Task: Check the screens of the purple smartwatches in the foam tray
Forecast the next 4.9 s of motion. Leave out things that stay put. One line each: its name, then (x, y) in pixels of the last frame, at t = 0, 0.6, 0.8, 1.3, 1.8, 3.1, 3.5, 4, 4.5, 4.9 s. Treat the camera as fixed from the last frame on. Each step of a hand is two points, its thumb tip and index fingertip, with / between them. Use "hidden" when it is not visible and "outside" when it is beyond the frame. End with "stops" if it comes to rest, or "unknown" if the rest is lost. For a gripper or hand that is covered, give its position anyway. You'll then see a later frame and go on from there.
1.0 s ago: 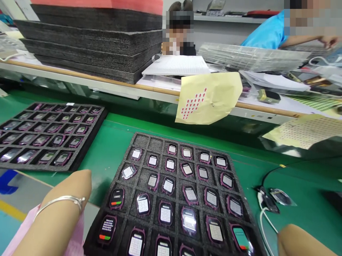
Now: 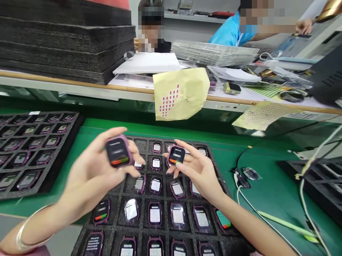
purple smartwatch: (118, 151) (144, 163) (142, 161) (142, 161) (141, 161) (122, 143) (123, 143) (125, 144) stops
purple smartwatch: (177, 155) (175, 163) (173, 162) (173, 166) (170, 168) (141, 146) stops
purple smartwatch: (157, 147) (157, 147) (157, 147) (157, 147) (157, 147) (157, 147) (157, 151) (161, 147) (153, 157) (150, 162)
purple smartwatch: (170, 148) (170, 148) (170, 148) (170, 148) (170, 148) (167, 146) (173, 152) (195, 150) (179, 162) (175, 165)
left hand: (124, 162)/(126, 132) (151, 166)/(155, 145) (149, 159)/(153, 145) (153, 168)/(152, 143) (151, 160)/(152, 147) (129, 147)/(131, 138) (155, 154)/(157, 150) (162, 154)/(160, 142) (155, 171)/(158, 152) (150, 173)/(157, 152)
right hand: (177, 161)/(175, 139) (174, 162)/(170, 148) (174, 168)/(170, 146) (176, 163)/(168, 151) (175, 168)/(167, 152) (163, 145)/(158, 141) (173, 158)/(169, 153) (185, 150)/(179, 141) (175, 173)/(173, 151) (177, 176)/(170, 152)

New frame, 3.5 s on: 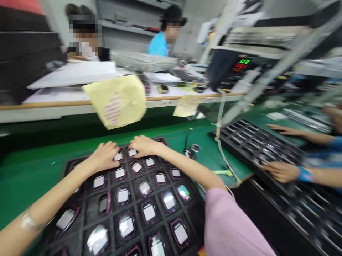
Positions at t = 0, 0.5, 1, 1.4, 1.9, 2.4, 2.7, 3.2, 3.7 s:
purple smartwatch: (119, 156) (119, 152) (105, 165) (102, 170) (103, 173) (102, 176) (101, 177) (101, 180) (99, 184)
purple smartwatch: (133, 151) (137, 142) (132, 158) (130, 162) (136, 164) (136, 165) (136, 167) (137, 167) (136, 181)
left hand: (117, 160)/(119, 155) (120, 157)/(117, 146) (112, 177)/(112, 157) (107, 181)/(111, 158) (112, 169)/(113, 164) (108, 184)/(111, 165) (107, 185)/(109, 165) (108, 187)/(110, 167) (110, 182)/(112, 170)
right hand: (136, 157)/(132, 153) (138, 146)/(133, 139) (132, 171)/(128, 150) (133, 172)/(124, 153) (133, 159)/(129, 157) (133, 164)/(128, 154) (134, 164)/(128, 157) (132, 165)/(128, 159) (132, 178)/(123, 168)

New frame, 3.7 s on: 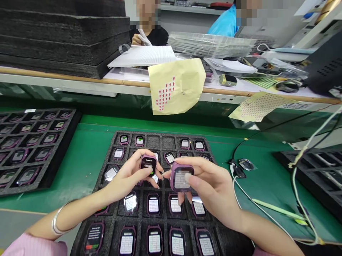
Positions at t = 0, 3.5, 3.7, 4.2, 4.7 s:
purple smartwatch: (148, 166) (141, 155) (153, 154) (156, 156) (154, 154)
purple smartwatch: (182, 178) (189, 153) (182, 155) (182, 158) (179, 157)
left hand: (153, 167)/(156, 157) (149, 172)/(147, 140) (166, 160)/(162, 144) (162, 157)/(165, 145) (163, 164)/(163, 141)
right hand: (183, 174)/(175, 160) (185, 158)/(184, 141) (184, 162)/(180, 143) (182, 157)/(176, 147) (180, 163)/(176, 145)

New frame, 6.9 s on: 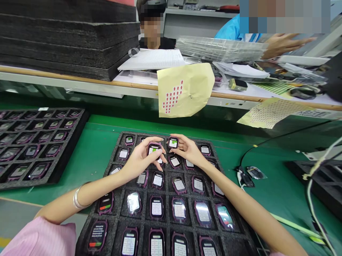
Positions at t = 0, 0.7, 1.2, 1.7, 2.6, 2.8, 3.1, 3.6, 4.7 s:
purple smartwatch: (154, 150) (153, 149) (158, 141) hidden hidden hidden (160, 143) stops
purple smartwatch: (192, 148) (192, 148) (192, 148) (192, 148) (175, 150) (167, 152) (162, 152) (165, 163) (163, 160)
purple smartwatch: (205, 149) (205, 149) (205, 149) (207, 151) (205, 149) (194, 150) (188, 149) (192, 158) (192, 163)
left hand: (162, 150)/(163, 140) (163, 155)/(160, 136) (162, 148)/(163, 133) (171, 148)/(174, 141) (183, 164)/(179, 145) (175, 166)/(173, 148) (167, 161)/(169, 148) (166, 158)/(175, 154) (166, 165)/(173, 150)
right hand: (171, 151)/(170, 136) (173, 151)/(172, 136) (170, 149)/(167, 138) (209, 154)/(203, 146) (202, 153)/(198, 142) (191, 158)/(190, 142) (187, 158)/(186, 140) (198, 150)/(187, 146) (191, 157)/(187, 150)

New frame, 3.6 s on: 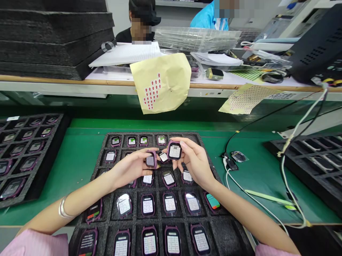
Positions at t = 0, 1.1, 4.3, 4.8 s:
purple smartwatch: (151, 159) (148, 156) (93, 153) (141, 150)
purple smartwatch: (175, 151) (174, 155) (186, 137) (174, 146)
left hand: (151, 154)/(160, 148) (150, 161)/(157, 145) (113, 160)/(115, 128) (149, 158)/(150, 134)
right hand: (179, 142)/(170, 139) (174, 150)/(170, 143) (186, 145)/(188, 120) (173, 145)/(171, 134)

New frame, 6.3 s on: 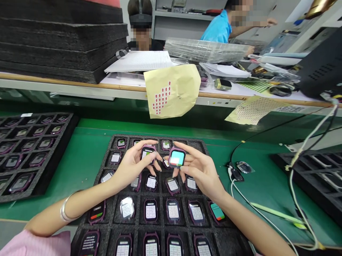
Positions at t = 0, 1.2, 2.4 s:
purple smartwatch: (148, 154) (191, 142) (186, 150)
purple smartwatch: (177, 158) (200, 150) (203, 150)
left hand: (157, 154)/(158, 142) (192, 149)/(192, 139) (184, 168)/(183, 156)
right hand: (180, 164)/(174, 142) (200, 156)/(197, 144) (196, 172)/(193, 150)

